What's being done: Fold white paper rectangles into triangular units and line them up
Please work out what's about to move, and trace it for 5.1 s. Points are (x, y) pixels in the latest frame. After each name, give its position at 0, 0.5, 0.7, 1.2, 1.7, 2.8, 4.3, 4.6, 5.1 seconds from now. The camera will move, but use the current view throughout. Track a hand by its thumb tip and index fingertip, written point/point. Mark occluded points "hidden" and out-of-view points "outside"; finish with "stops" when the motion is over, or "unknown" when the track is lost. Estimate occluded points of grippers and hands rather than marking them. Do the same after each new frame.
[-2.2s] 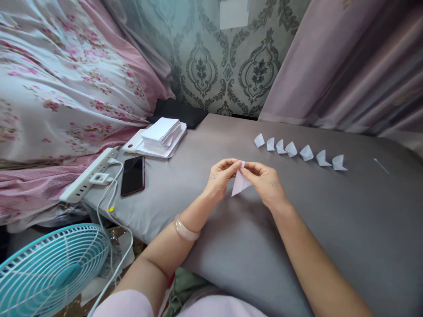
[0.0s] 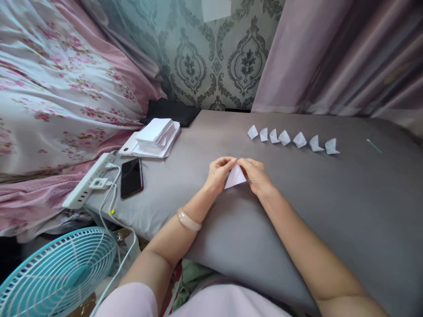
white folded paper piece: (235, 177) (234, 177) (242, 173) (252, 167) (250, 167) (242, 159) (237, 160) (241, 163) (243, 165)
left hand: (238, 160)/(236, 163) (238, 159)/(235, 163) (243, 156)/(241, 161) (250, 162)/(250, 163) (250, 162)/(249, 163) (240, 165)/(242, 156) (237, 153)/(238, 155) (242, 156)/(242, 156) (243, 158)/(241, 161)
right hand: (237, 162)/(239, 166) (234, 162)/(236, 165) (241, 159)/(243, 161) (252, 154)/(254, 158) (252, 155)/(251, 157) (241, 164)/(243, 147) (247, 165)/(237, 151) (246, 153)/(242, 154) (246, 153)/(242, 157)

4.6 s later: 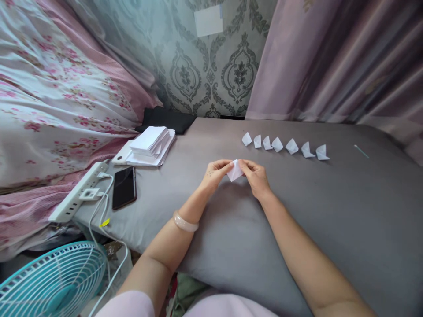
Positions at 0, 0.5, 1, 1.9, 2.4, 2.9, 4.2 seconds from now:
left hand: (235, 164)/(236, 164) (237, 165)/(235, 169) (233, 166)/(231, 170) (229, 168)/(230, 172) (229, 169)/(230, 172) (230, 170)/(227, 179) (222, 182)/(230, 181)
right hand: (239, 161)/(236, 161) (239, 161)/(236, 165) (234, 170)/(232, 173) (234, 173)/(234, 174) (235, 174)/(233, 175) (235, 175)/(234, 176) (248, 190)/(231, 181)

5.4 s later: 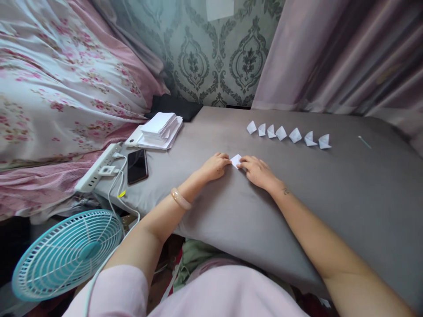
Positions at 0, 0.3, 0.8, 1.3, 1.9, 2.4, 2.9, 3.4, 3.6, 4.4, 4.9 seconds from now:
left hand: (223, 166)/(233, 165) (235, 166)/(235, 163) (235, 161)/(234, 164) (231, 162)/(232, 164) (233, 159)/(231, 163) stops
right hand: (247, 168)/(237, 168) (250, 168)/(237, 164) (243, 166)/(240, 162) (244, 164)/(241, 165) (244, 161)/(244, 163) (244, 161)/(245, 164) (244, 160)/(246, 165) (244, 160)/(246, 165) (244, 160)/(246, 165) (245, 161)/(249, 164) (244, 161)/(237, 158)

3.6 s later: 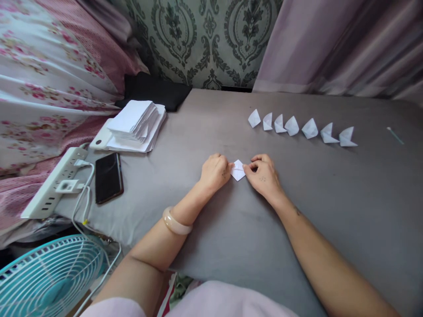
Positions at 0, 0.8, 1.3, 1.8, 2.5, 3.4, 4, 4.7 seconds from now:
white folded paper piece: (239, 169) (239, 171) (237, 172) (233, 168) (234, 168) (241, 173) (237, 171) (242, 157)
left hand: (231, 165)/(226, 168) (234, 164)/(237, 167) (233, 165)/(236, 165) (221, 158)/(221, 162) (228, 166)/(222, 164) (239, 168)/(234, 169) (242, 163)/(238, 165) (242, 163)/(237, 162)
right hand: (245, 165)/(247, 172) (245, 166)/(251, 170) (245, 170)/(236, 166) (236, 178)/(232, 169) (236, 175)/(231, 170) (241, 169)/(242, 157) (240, 168)/(244, 164) (246, 163)/(253, 160)

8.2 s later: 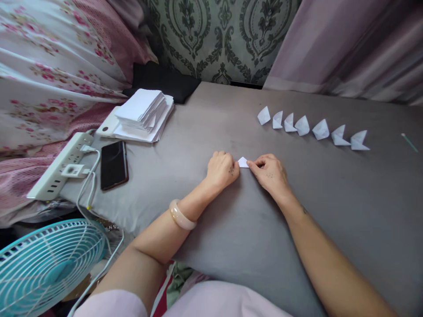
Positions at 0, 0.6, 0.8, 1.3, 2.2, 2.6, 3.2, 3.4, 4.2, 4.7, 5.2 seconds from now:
white folded paper piece: (243, 163) (244, 163) (245, 164) (244, 161) (241, 163) (240, 163) (240, 163) (241, 163) (260, 158) (257, 158) (254, 165)
left hand: (236, 163)/(232, 167) (240, 163)/(230, 166) (241, 163)/(231, 166) (242, 161)/(232, 165) (235, 164)/(230, 168) (233, 164)/(230, 168) (233, 165)/(229, 166) (237, 166)/(230, 166) (257, 165)/(246, 155) (256, 166)/(246, 170) (256, 165)/(248, 163)
right hand: (248, 162)/(252, 168) (251, 164)/(257, 167) (263, 158)/(263, 159) (246, 176)/(238, 166) (244, 173)/(239, 169) (247, 172)/(239, 168) (244, 174)/(240, 170) (246, 171)/(242, 169) (262, 159)/(258, 157) (269, 154)/(259, 159) (268, 153)/(254, 165)

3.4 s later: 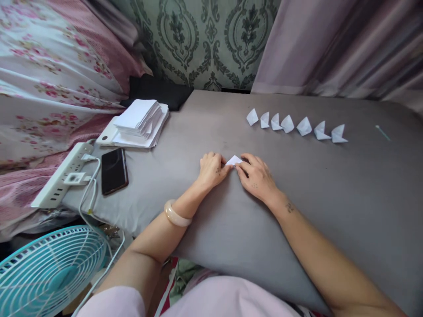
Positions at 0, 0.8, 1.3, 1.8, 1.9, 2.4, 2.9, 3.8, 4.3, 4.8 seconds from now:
white folded paper piece: (234, 161) (248, 154) (246, 154) (244, 161) (239, 154) (238, 151) (237, 151) (244, 154) (245, 161) (243, 165)
left hand: (230, 164)/(224, 164) (246, 160)/(236, 152) (246, 162)/(238, 167) (245, 160)/(239, 160) (241, 156)/(235, 156) (237, 154)/(234, 152) (237, 154)/(234, 151) (241, 158)/(239, 156) (245, 159)/(239, 167) (246, 165)/(241, 169)
right hand: (238, 168)/(235, 167) (249, 154)/(247, 154) (255, 150)/(248, 156) (254, 149)/(244, 161) (251, 150)/(241, 161) (246, 157)/(245, 157) (246, 162)/(240, 150) (244, 157)/(241, 158) (248, 162)/(246, 167) (248, 167)/(245, 173)

